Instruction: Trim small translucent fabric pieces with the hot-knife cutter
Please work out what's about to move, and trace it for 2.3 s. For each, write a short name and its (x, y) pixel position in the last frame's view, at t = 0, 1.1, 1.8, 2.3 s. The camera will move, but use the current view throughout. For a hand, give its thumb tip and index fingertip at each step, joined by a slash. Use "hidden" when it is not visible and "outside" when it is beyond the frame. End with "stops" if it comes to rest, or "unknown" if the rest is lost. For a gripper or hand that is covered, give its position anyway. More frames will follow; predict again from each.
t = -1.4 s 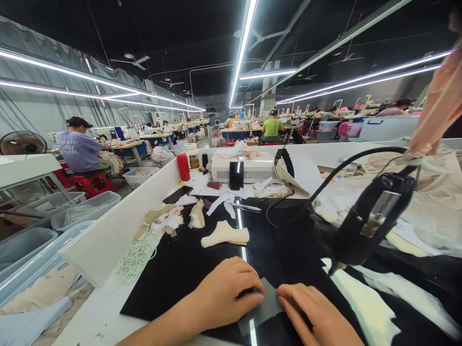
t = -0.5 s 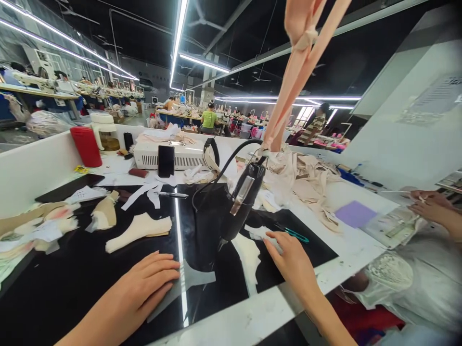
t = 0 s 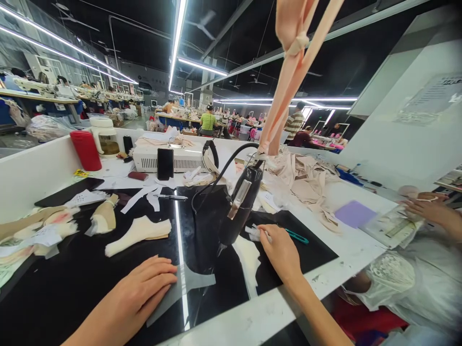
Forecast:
translucent fabric piece: hidden (276, 232) (286, 226) (243, 283)
right hand: (256, 231)/(258, 227) (272, 218)/(272, 216) (281, 207)/(279, 203) (233, 253)/(230, 242)

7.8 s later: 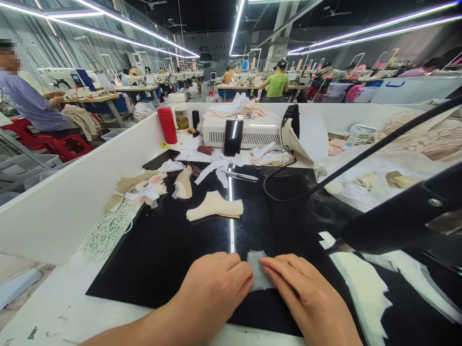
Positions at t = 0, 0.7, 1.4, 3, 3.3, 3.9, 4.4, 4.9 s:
black hot-knife cutter: (411, 213) (411, 213) (411, 213) (411, 213) (423, 214) (359, 207) (370, 201) (364, 204)
translucent fabric piece: (256, 268) (255, 270) (259, 270) (274, 288) stops
translucent fabric piece: (258, 271) (257, 273) (260, 272) (274, 288) stops
left hand: (247, 273)/(245, 285) (247, 275)/(245, 285) (262, 284)/(264, 280) (271, 300)/(263, 283) (272, 308)/(262, 287) (273, 312)/(262, 291) (268, 305)/(260, 290) (269, 304)/(262, 287)

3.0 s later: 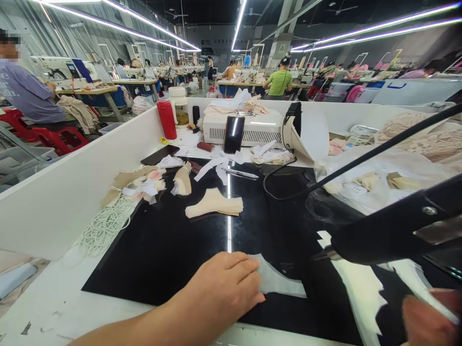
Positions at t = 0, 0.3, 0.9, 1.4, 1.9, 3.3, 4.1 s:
black hot-knife cutter: (408, 226) (432, 216) (364, 207) (380, 200) (377, 204) hidden hidden
left hand: (269, 297)/(261, 281) (269, 305)/(260, 284) (270, 308)/(260, 288) (266, 302)/(258, 288) (266, 301)/(260, 284) (262, 300)/(261, 286) (297, 309)/(294, 301)

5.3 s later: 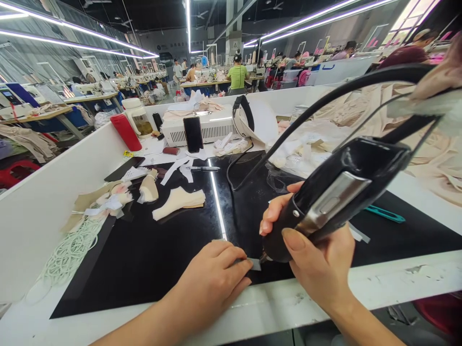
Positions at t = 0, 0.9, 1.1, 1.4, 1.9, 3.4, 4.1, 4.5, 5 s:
black hot-knife cutter: (334, 197) (333, 196) (347, 202) (336, 203) (282, 201) (198, 234) (236, 203) (233, 198) (225, 213)
translucent fabric piece: (253, 264) (253, 264) (253, 264) (253, 264) (230, 258) (190, 279) (182, 264) stops
translucent fabric piece: (253, 264) (253, 264) (253, 264) (253, 264) (230, 258) (190, 279) (182, 264) stops
left hand: (251, 278)/(254, 268) (254, 279)/(256, 267) (253, 279)/(255, 267) (253, 280)/(256, 268) (197, 286)/(200, 264) (187, 279)/(197, 275) (213, 283)/(225, 248) (211, 293)/(223, 250) (209, 298)/(225, 247)
right hand: (281, 226)/(292, 209) (280, 219)/(293, 193) (291, 230)/(298, 197) (282, 228)/(292, 199) (228, 238)/(249, 209) (169, 252)/(199, 214) (213, 208)/(235, 182) (209, 210)/(229, 186) (202, 222)/(223, 193)

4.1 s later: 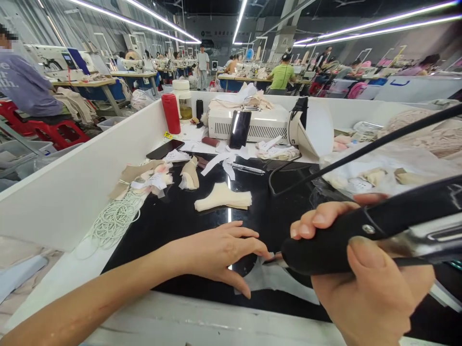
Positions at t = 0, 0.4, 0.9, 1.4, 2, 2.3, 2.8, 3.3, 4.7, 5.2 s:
black hot-knife cutter: (386, 233) (371, 222) (368, 241) (353, 261) (393, 235) (411, 228) (410, 219) (406, 221) (393, 253) (341, 233)
translucent fabric piece: (269, 276) (269, 276) (269, 276) (269, 276) (256, 266) (251, 255) (259, 263) (256, 265) (259, 251) (261, 272)
translucent fabric piece: (269, 276) (269, 276) (269, 276) (269, 276) (256, 266) (251, 255) (259, 263) (256, 265) (259, 251) (261, 272)
left hand: (254, 295)/(272, 261) (250, 305)/(270, 262) (248, 310)/(272, 260) (247, 310)/(275, 264) (243, 276)/(241, 268) (233, 229)/(236, 235) (252, 307)/(264, 254) (252, 308)/(267, 254) (251, 262)/(255, 254) (258, 268)/(259, 264)
right hand: (347, 229)/(360, 199) (327, 227)/(341, 201) (330, 244)/(339, 209) (318, 264)/(326, 223) (367, 236)/(376, 200) (355, 224)/(374, 199) (330, 229)/(347, 202) (328, 228)/(343, 205) (358, 251)/(373, 221) (357, 195)/(353, 205)

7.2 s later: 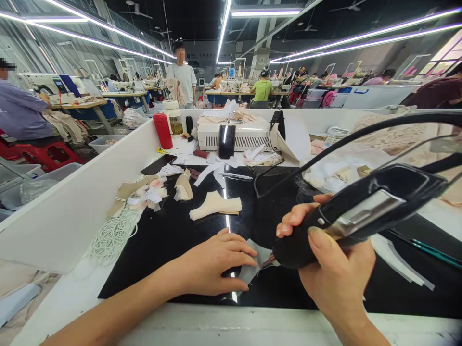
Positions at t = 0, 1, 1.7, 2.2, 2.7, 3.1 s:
black hot-knife cutter: (354, 213) (341, 234) (356, 224) (366, 218) (361, 214) (365, 216)
left hand: (248, 296)/(260, 273) (254, 308)/(260, 272) (250, 292)/(252, 270) (257, 304)/(263, 271) (254, 303)/(267, 270) (251, 303)/(264, 270)
right hand: (304, 220)/(315, 202) (289, 250)/(296, 221) unknown

